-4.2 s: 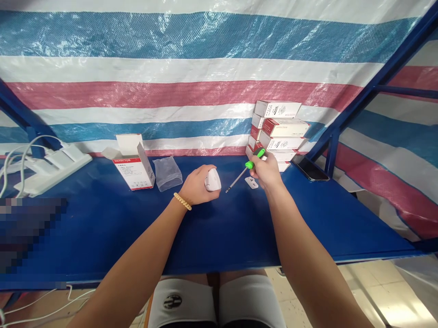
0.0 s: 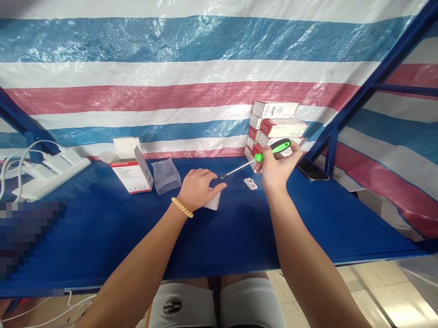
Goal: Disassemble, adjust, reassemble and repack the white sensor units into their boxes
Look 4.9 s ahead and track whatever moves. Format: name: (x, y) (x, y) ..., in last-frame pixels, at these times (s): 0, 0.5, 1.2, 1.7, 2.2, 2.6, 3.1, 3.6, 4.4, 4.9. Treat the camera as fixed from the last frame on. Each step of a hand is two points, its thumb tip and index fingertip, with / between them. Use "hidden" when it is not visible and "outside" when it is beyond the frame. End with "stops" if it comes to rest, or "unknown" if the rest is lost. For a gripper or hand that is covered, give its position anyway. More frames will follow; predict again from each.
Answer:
white sensor unit: (213, 201) (213, 201) (210, 202) (211, 198) (214, 197) (214, 196) (216, 193) (218, 190) (217, 199) (220, 188)
green and black screwdriver: (259, 158) (256, 158) (253, 159) (249, 161) (247, 161) (250, 160) (253, 159) (251, 159) (269, 155) (268, 156)
left hand: (224, 183)/(217, 180) (220, 180)/(217, 184) (221, 182)/(214, 187) (218, 184)/(210, 190) (220, 184)/(213, 189) (221, 184)/(216, 184) (217, 181)/(216, 185) (220, 190)/(219, 176) (205, 197)/(221, 195) (220, 193)/(220, 183)
right hand: (265, 143)/(285, 139) (262, 145)/(280, 141) (259, 145)/(279, 138) (252, 150)/(276, 135) (250, 152)/(276, 135) (257, 149)/(281, 133) (259, 149)/(283, 132) (256, 150)/(281, 134) (276, 142)/(296, 138) (275, 144)/(295, 140)

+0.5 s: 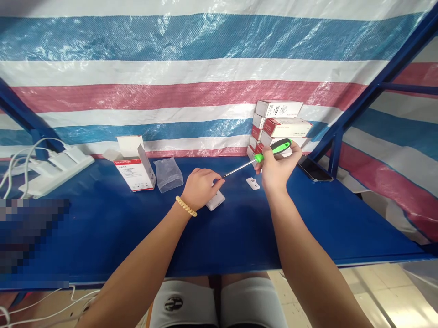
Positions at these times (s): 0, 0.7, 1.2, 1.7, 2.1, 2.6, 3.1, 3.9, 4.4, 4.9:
white sensor unit: (215, 200) (212, 201) (213, 197) (216, 196) (216, 195) (218, 193) (220, 189) (219, 198) (222, 187) (215, 182)
green and black screwdriver: (259, 158) (256, 158) (252, 161) (251, 161) (254, 159) (256, 159) (255, 159) (272, 154) stops
left hand: (223, 179)/(220, 183) (223, 181)/(216, 186) (221, 183)/(213, 189) (223, 183)/(215, 188) (223, 183)/(219, 183) (219, 180)/(218, 184) (222, 189)/(221, 175) (207, 196)/(223, 194) (222, 192)/(222, 182) (221, 198)/(215, 173)
right hand: (265, 144)/(284, 141) (262, 145)/(283, 138) (256, 149)/(280, 134) (254, 151)/(280, 134) (260, 149)/(285, 133) (262, 148)/(288, 132) (259, 149)/(285, 134) (280, 142)/(301, 138) (278, 144)/(299, 140) (280, 142)/(296, 142)

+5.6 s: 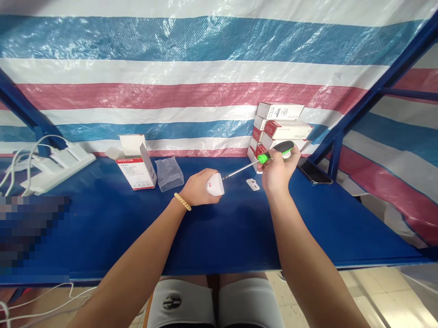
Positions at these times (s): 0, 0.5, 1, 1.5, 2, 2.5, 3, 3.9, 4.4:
white sensor unit: (215, 185) (215, 185) (215, 184) (212, 180) (209, 179) (207, 180) (206, 181) (205, 185) (203, 185)
green and black screwdriver: (263, 159) (260, 160) (259, 160) (254, 161) (250, 169) (247, 170) (246, 172) (243, 177) (241, 177)
left hand: (219, 195)/(219, 176) (218, 195)/(219, 177) (220, 194)/(218, 176) (217, 188)/(214, 173) (211, 186)/(210, 172) (208, 186)/(209, 173) (206, 187)/(208, 174) (208, 195)/(206, 177) (207, 195)/(205, 177)
right hand: (270, 146)/(288, 141) (267, 149)/(287, 137) (267, 147)/(289, 137) (265, 145)/(273, 143) (264, 153)/(267, 166) (261, 153)/(266, 169) (261, 156)/(267, 173) (256, 162)/(263, 177) (254, 164)/(260, 178)

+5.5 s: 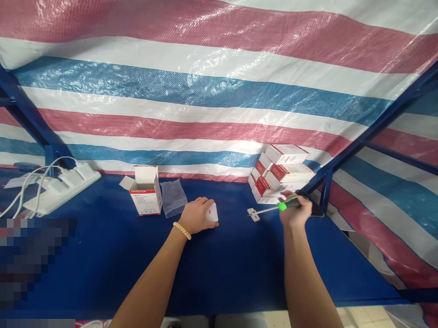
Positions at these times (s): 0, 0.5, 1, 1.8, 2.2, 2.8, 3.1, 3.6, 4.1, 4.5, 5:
green and black screwdriver: (282, 206) (267, 179) (278, 185) (253, 203) (253, 202) (255, 202) (254, 202) (252, 202) (252, 202) (252, 202) (247, 203)
right hand: (296, 192)/(285, 193) (281, 168)/(300, 162) (303, 179)/(289, 176) (271, 191)/(266, 200) (271, 191)/(264, 199) (275, 191)/(266, 199) (273, 192)/(264, 199) (270, 192)/(262, 197) (272, 190)/(262, 197) (265, 190)/(262, 198) (265, 195)/(261, 195)

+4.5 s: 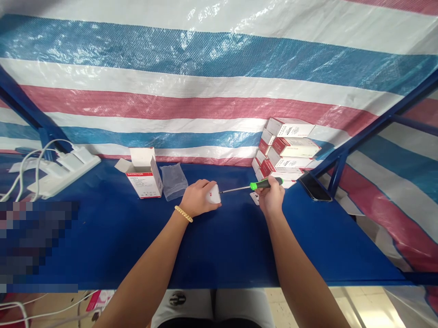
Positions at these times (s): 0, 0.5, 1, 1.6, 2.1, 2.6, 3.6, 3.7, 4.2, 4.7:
white sensor unit: (214, 194) (211, 194) (212, 197) (218, 224) (203, 221) (202, 220) (200, 221) (201, 225) (203, 229) (232, 206)
green and black screwdriver: (254, 186) (249, 187) (254, 193) (298, 234) (285, 219) (283, 218) (285, 221) (287, 227) stops
left hand: (219, 203)/(216, 184) (214, 200)/(213, 184) (217, 205)/(217, 188) (226, 237)/(222, 218) (198, 234)/(184, 200) (195, 234)/(192, 205) (192, 214)/(187, 211) (194, 214)/(189, 213) (203, 220)/(191, 214) (175, 195)/(171, 187)
right hand: (269, 173)/(266, 181) (269, 178)/(265, 178) (274, 187)/(269, 188) (317, 252)/(317, 245) (291, 235)/(296, 226) (289, 236)/(303, 224) (297, 236)/(313, 227) (301, 240)/(314, 231) (204, 242)/(207, 220) (226, 209)/(229, 198)

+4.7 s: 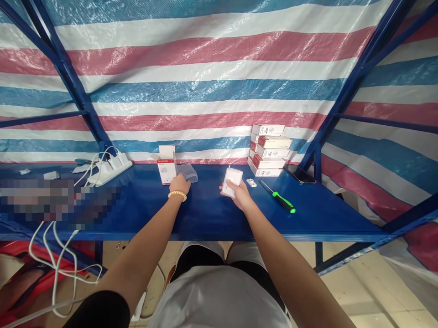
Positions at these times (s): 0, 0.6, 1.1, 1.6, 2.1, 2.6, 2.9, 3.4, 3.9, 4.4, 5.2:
white sensor unit: (231, 181) (224, 183) (226, 184) (227, 180) (227, 183) (225, 188) (223, 186) (222, 189) (223, 188) (224, 187) (214, 183)
clear plastic bag: (188, 173) (204, 174) (208, 173) (221, 168) (224, 167) (225, 175) (224, 180) (223, 182) (223, 185) (223, 188) (215, 184)
left hand: (189, 183)/(185, 178) (211, 180)/(211, 181) (214, 178)/(215, 179) (227, 184)/(223, 181) (229, 186)/(226, 177) (226, 191)/(227, 184) (225, 183)/(221, 175) (223, 182)/(221, 181) (224, 184)/(221, 176) (226, 195)/(225, 187) (217, 177)/(216, 178)
right hand: (227, 181)/(230, 178) (221, 192)/(228, 179) (223, 193)/(230, 180) (224, 188)/(233, 173) (218, 194)/(231, 173) (231, 183)/(228, 180) (222, 191)/(225, 179) (224, 187)/(227, 177) (223, 189)/(225, 180) (221, 197)/(222, 183) (226, 195)/(225, 180)

